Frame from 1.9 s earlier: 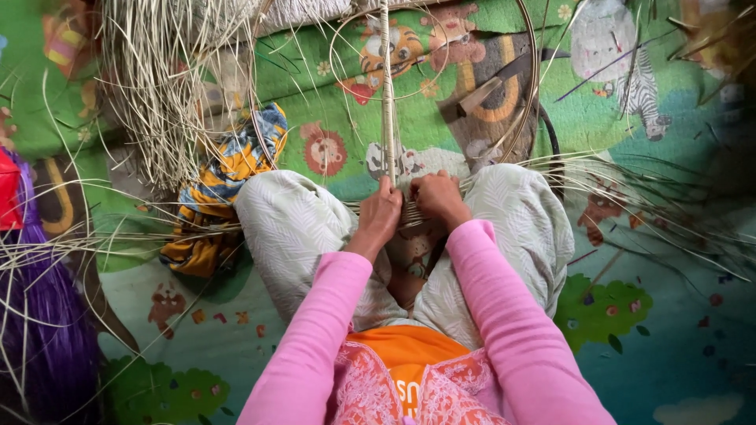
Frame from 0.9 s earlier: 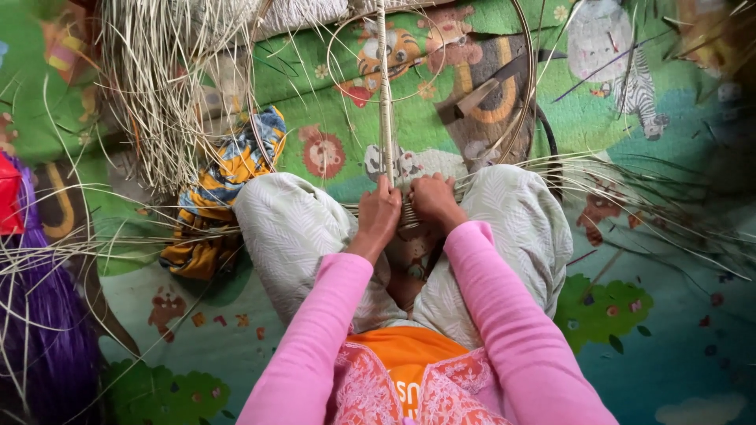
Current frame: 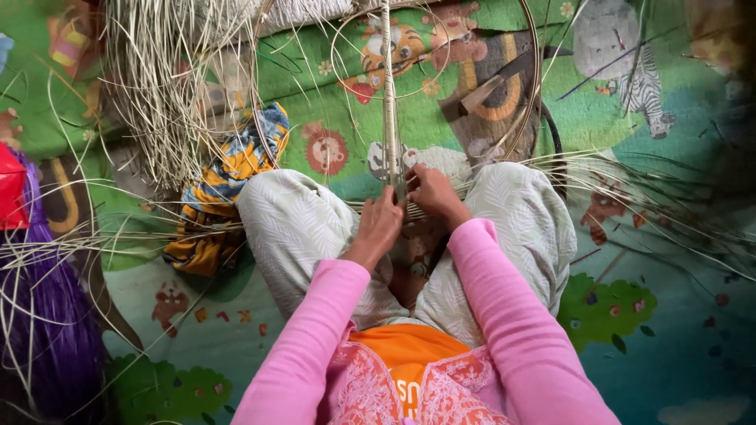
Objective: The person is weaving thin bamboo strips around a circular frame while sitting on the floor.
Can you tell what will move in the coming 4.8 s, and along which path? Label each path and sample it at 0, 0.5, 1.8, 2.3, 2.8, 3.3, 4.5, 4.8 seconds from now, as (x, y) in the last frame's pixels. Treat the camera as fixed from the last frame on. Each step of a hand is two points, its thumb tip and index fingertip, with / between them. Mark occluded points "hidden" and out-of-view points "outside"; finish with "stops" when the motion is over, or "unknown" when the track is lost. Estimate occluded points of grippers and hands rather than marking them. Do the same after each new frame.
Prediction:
left hand: (397, 210)/(399, 208) (371, 183)/(366, 168) (372, 203)/(370, 200) (376, 199)/(372, 199) (378, 200)/(379, 198) (372, 200)/(370, 198) (381, 198)/(379, 183) (381, 191)/(378, 177)

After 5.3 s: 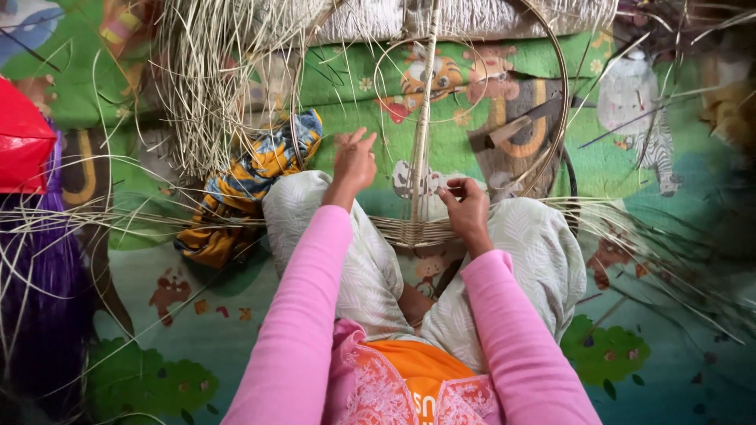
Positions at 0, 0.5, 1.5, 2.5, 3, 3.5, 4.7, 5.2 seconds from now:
thin bamboo strip: (455, 191) (457, 193) (416, 206) (425, 214) (466, 209) (421, 227) (460, 231) (363, 236)
left hand: (369, 156)/(375, 137) (369, 154)/(365, 131) (407, 210)/(416, 195) (424, 221)/(421, 225) (405, 239)/(409, 240) (418, 234)/(417, 235) (364, 268)/(365, 268) (271, 252)/(273, 253)
right hand: (441, 190)/(448, 183) (443, 191)/(450, 186) (416, 215)/(417, 210) (429, 218)/(429, 214) (527, 191)/(530, 188) (425, 236)/(420, 224) (554, 200)/(558, 200) (627, 211)/(630, 216)

